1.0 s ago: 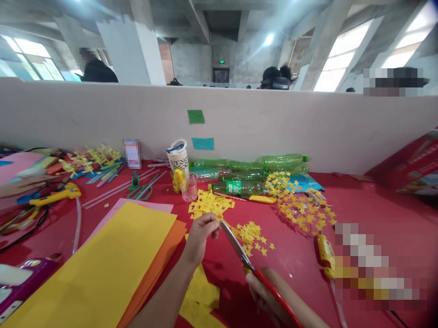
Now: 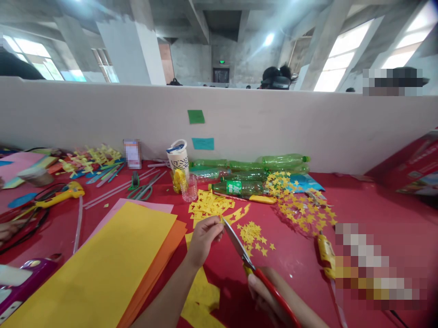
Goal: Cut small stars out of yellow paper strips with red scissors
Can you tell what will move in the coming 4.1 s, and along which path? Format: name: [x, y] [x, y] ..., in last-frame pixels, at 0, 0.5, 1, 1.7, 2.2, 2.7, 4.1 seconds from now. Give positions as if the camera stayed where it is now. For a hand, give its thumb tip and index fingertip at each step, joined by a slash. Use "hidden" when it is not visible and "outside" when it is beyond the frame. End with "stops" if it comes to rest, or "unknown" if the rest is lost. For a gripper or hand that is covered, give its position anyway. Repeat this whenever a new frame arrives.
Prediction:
red-handled scissors: [253, 268] [253, 268] [253, 268] [276, 249] [283, 248] [252, 258] [251, 249]
yellow paper strip: [204, 293] [204, 293] [204, 293] [204, 293] [204, 293] [204, 293] [214, 261]
small notched yellow paper scrap: [235, 216] [234, 219] [234, 219] [232, 217] [214, 218] hidden hidden
left hand: [222, 224]/[221, 236] [222, 226]/[220, 238] [221, 225]/[221, 237] [233, 232]/[239, 232] [216, 218]/[220, 217] [202, 262]/[207, 254] [228, 247]/[229, 250]
right hand: [247, 272]/[256, 296] [246, 270]/[258, 299] [243, 271]/[259, 298] [267, 246]/[268, 272] [272, 244]/[274, 269] [257, 265]/[264, 269] [238, 251]/[248, 259]

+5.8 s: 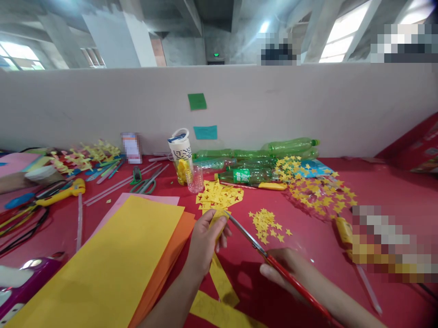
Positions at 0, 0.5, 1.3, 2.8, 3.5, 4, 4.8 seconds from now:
yellow paper strip: [218, 226] [217, 226] [217, 226] [233, 246] [234, 246] [220, 244] [217, 225]
left hand: [226, 217]/[226, 222] [227, 217]/[226, 223] [226, 216]/[226, 224] [229, 217]/[231, 229] [230, 218]/[233, 228] [227, 218]/[228, 223] [226, 222]/[243, 239]
right hand: [257, 269]/[280, 276] [258, 265]/[276, 283] [257, 261]/[277, 283] [259, 261]/[272, 288] [259, 256]/[273, 288] [259, 257]/[275, 284] [260, 249]/[270, 279]

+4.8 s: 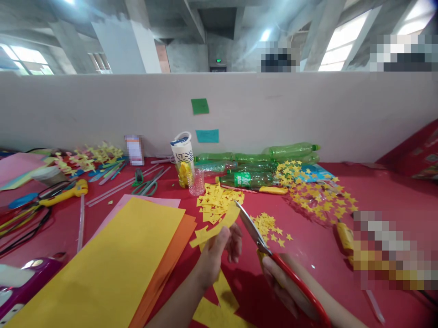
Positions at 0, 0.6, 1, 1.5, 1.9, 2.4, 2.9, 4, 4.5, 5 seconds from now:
red-handled scissors: [271, 255] [263, 265] [262, 265] [263, 265] [263, 265] [263, 265] [265, 266] [264, 263] stops
yellow paper strip: [218, 228] [206, 220] [204, 220] [204, 220] [203, 220] [203, 220] [200, 219] [213, 224] [213, 223] [205, 218]
left hand: [226, 225]/[244, 242] [219, 218]/[224, 228] [218, 218]/[221, 230] [219, 219]/[221, 230] [218, 219]/[220, 231] [218, 219]/[220, 232] [216, 220]/[215, 233] [227, 221]/[230, 233] [227, 221]/[231, 232] [219, 218]/[222, 226]
right hand: [261, 253]/[271, 284] [252, 267]/[268, 289] [255, 272]/[269, 294] [255, 269]/[272, 291] [255, 271]/[270, 292] [255, 267]/[272, 290] [257, 269]/[278, 295] [257, 266]/[267, 295] [255, 261]/[270, 297] [257, 261]/[273, 293]

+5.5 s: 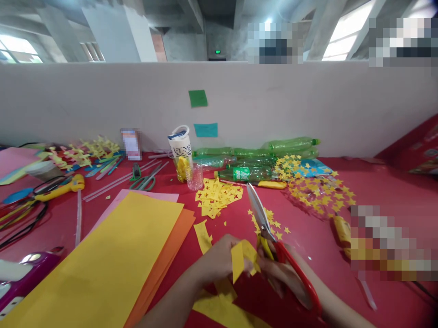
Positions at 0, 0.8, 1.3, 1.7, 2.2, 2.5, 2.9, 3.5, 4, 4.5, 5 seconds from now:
red-handled scissors: [274, 241] [271, 249] [266, 253] [267, 257] [266, 254] [266, 256] stops
yellow paper strip: [243, 255] [206, 196] [205, 195] [211, 196] [218, 195] [220, 192] stops
left hand: [250, 268]/[250, 268] [221, 211]/[220, 221] [220, 213]/[219, 221] [221, 218]/[221, 223] [222, 216]/[223, 223] [223, 214]/[227, 221] [222, 212]/[223, 219] [221, 213]/[222, 220] [221, 213]/[221, 221] [220, 214]/[216, 225] [220, 214]/[216, 224]
right hand: [255, 255]/[266, 270] [258, 257]/[278, 259] [255, 264]/[275, 277] [255, 272]/[277, 278] [256, 261]/[275, 280] [255, 260]/[273, 280] [256, 262]/[273, 282] [256, 259]/[273, 283] [254, 260]/[275, 283] [254, 264]/[275, 282] [252, 270]/[275, 281]

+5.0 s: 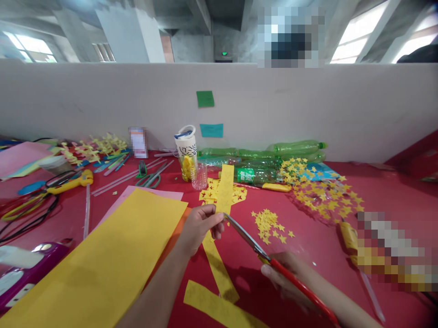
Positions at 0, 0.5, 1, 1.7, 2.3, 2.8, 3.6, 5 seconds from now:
yellow paper strip: [226, 190] [214, 190] [208, 197] [219, 189] [239, 190] [237, 202] [245, 204] [234, 195]
left hand: [224, 213]/[220, 224] [226, 215]/[227, 224] [229, 216]/[231, 229] [224, 213]/[225, 222] [223, 210]/[221, 217] [224, 212]/[221, 220] [223, 214]/[218, 222] [226, 214]/[227, 226]
right hand: [256, 271]/[279, 284] [261, 262]/[277, 283] [260, 258]/[271, 290] [258, 259]/[275, 287] [252, 270]/[275, 282] [259, 266]/[277, 286] [259, 267]/[279, 292] [259, 264]/[271, 290]

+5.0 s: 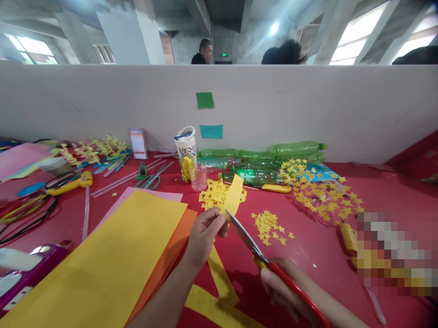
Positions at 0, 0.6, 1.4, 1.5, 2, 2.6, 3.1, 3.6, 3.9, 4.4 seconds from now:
yellow paper strip: [233, 196] [229, 200] [252, 210] [254, 223] [246, 239] [242, 242] [239, 240] [239, 240] [240, 240] [246, 236]
left hand: [226, 215]/[227, 227] [225, 215]/[227, 228] [221, 212]/[222, 222] [220, 211]/[222, 219] [220, 210]/[223, 217] [220, 212]/[222, 220] [220, 212]/[221, 222] [221, 213]/[222, 221] [222, 213]/[223, 221] [224, 215]/[223, 225]

